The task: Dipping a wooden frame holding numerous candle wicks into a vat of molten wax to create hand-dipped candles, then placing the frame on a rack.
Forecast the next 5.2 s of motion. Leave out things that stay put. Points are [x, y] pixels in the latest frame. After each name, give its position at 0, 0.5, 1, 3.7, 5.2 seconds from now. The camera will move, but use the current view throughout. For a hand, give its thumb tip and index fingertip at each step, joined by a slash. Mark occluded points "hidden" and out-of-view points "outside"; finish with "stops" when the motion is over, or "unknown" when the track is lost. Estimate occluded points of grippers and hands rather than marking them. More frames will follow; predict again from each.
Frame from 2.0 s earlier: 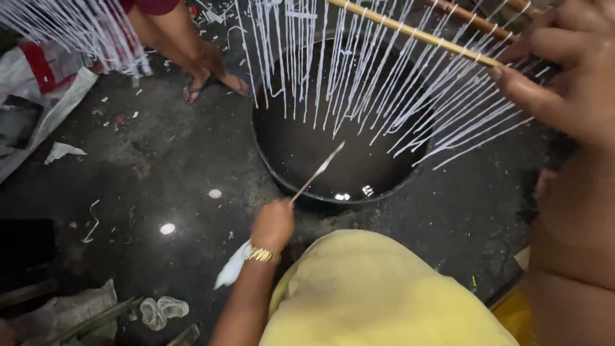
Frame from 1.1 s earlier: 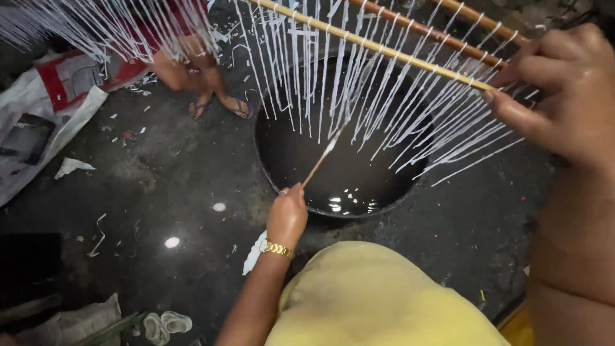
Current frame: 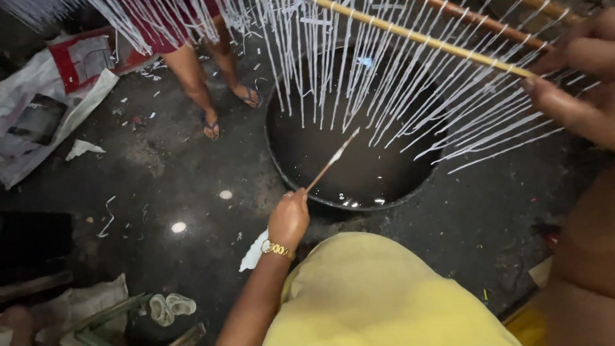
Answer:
thin wax-coated wooden stick: [332, 161] [334, 148] [267, 132] [300, 146] [326, 139]
three wooden rods with hanging white wicks: [447, 40] [462, 44] hidden hidden hidden
left hand: [303, 198]/[303, 194] [301, 198]/[300, 185] [249, 200]/[246, 184] [285, 189]/[284, 186] [296, 189]/[295, 174]
right hand: [531, 85]/[541, 65] [546, 79]/[554, 62] unknown

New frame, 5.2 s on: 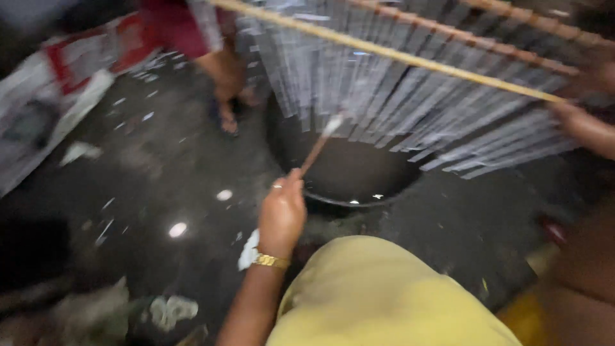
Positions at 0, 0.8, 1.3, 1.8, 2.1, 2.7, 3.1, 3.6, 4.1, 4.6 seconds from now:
thin wax-coated wooden stick: [327, 135] [385, 176] [368, 195] [425, 181] [435, 173] [400, 206] [428, 186] [375, 201] [419, 158] [369, 178]
three wooden rods with hanging white wicks: hidden [404, 55] [392, 58] [412, 53] [414, 41] [408, 37] [403, 38] [384, 38] [389, 42] [383, 28]
left hand: [297, 186]/[296, 170] [332, 221]/[339, 200] [329, 223]/[331, 212] [361, 220]/[370, 199] [369, 213]/[380, 192] [345, 228]/[347, 216] [367, 215]/[372, 198] [326, 246]/[328, 228] [362, 209]/[366, 187] [331, 212]/[330, 212]

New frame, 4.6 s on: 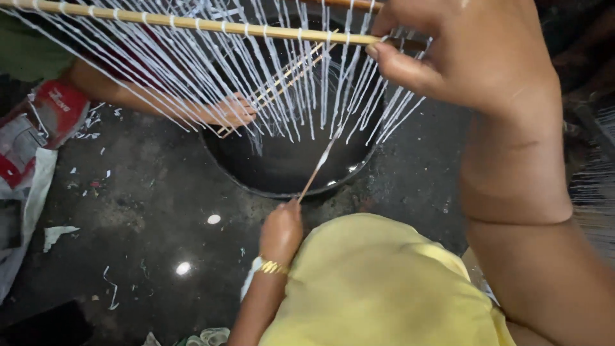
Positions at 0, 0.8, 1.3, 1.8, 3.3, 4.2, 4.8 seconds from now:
thin wax-coated wooden stick: [321, 161] [323, 133] [302, 179] [310, 130] [388, 321] outside outside
three wooden rods with hanging white wicks: [231, 27] [236, 28] [265, 29] [266, 50] outside outside outside
left hand: [297, 209]/[298, 208] [292, 195]/[289, 178] [270, 239]/[270, 224] [278, 202]/[273, 184] [338, 322]/[342, 314] outside outside
right hand: [381, 50]/[384, 38] [388, 57]/[396, 41] [406, 49]/[410, 36] [412, 73]/[426, 63] outside outside outside

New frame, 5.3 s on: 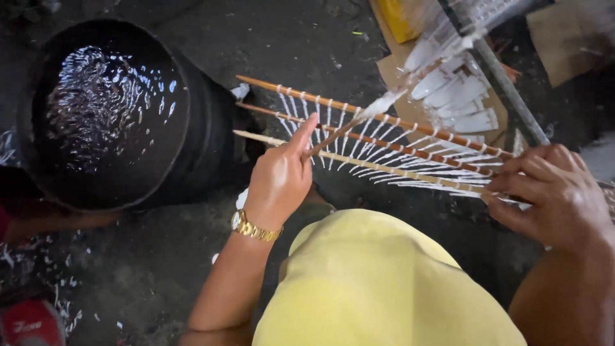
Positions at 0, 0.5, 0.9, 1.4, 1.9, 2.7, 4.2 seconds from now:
thin wax-coated wooden stick: [394, 96] [438, 118] [500, 134] [481, 173] [348, 89] [379, 99] [343, 121]
three wooden rods with hanging white wicks: [375, 142] [379, 143] [373, 129] [349, 72] [426, 1] [498, 60] [602, 136]
left hand: [306, 154]/[313, 116] [329, 159]/[345, 122] [349, 139]/[384, 103] [352, 134]/[387, 104] [274, 97]/[294, 72] [310, 110]/[331, 90] [297, 112]/[309, 113]
right hand: [488, 197]/[492, 189] [491, 203]/[498, 197] [472, 208]/[472, 202] [424, 181]/[426, 173] [454, 145]/[464, 146] [490, 143]/[505, 145] outside

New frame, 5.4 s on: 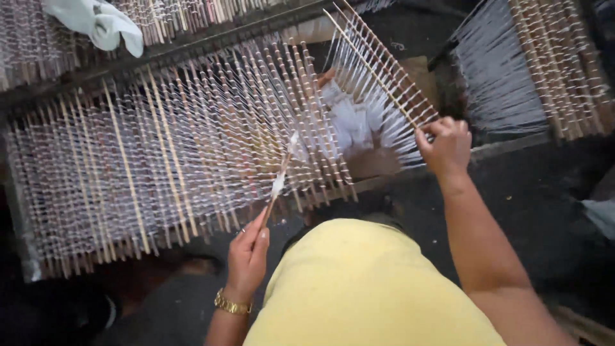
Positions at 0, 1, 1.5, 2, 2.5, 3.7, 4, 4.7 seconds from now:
thin wax-coated wooden stick: [280, 180] [251, 163] [242, 162] [253, 161] [261, 148] [265, 161] [264, 162] [259, 163]
three wooden rods with hanging white wicks: [386, 72] [325, 83] [328, 85] [333, 91] [333, 100] [338, 96] stops
left hand: [265, 233]/[266, 209] [226, 204]/[233, 187] [222, 205]/[230, 188] [231, 206]/[239, 189] [241, 197]/[249, 180] [242, 210]/[251, 193] [242, 211]/[250, 194] [236, 210]/[245, 194]
right hand: [418, 129]/[422, 130] [353, 154]/[355, 154] [356, 152]/[357, 152] [353, 155]/[357, 152] [373, 215]/[375, 210] [379, 171]/[366, 156] [368, 165]/[358, 156] [366, 155]/[354, 148]

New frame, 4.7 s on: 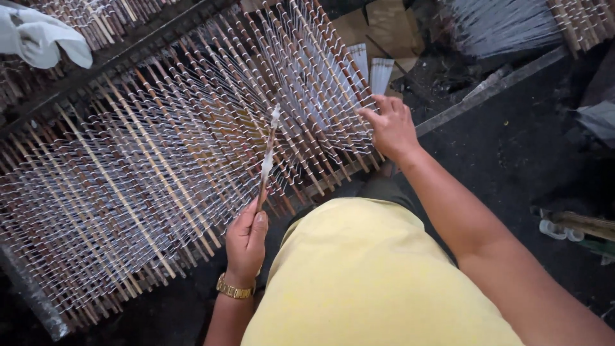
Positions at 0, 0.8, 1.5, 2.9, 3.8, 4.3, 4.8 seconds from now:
thin wax-coated wooden stick: [268, 159] [279, 152] [392, 122] [439, 115] [436, 118] [440, 117] [435, 120]
left hand: [259, 216]/[262, 196] [270, 210]/[272, 189] [392, 176]/[391, 154] [449, 162]/[435, 143] [451, 167]/[433, 148] [452, 165]/[436, 146] [448, 169]/[432, 151]
right hand: [375, 120]/[361, 115] [399, 149]/[397, 138] [564, 44]/[558, 44] [550, 58]/[559, 50] [553, 50]/[558, 47] [557, 42]/[552, 32] [555, 33]/[546, 19]

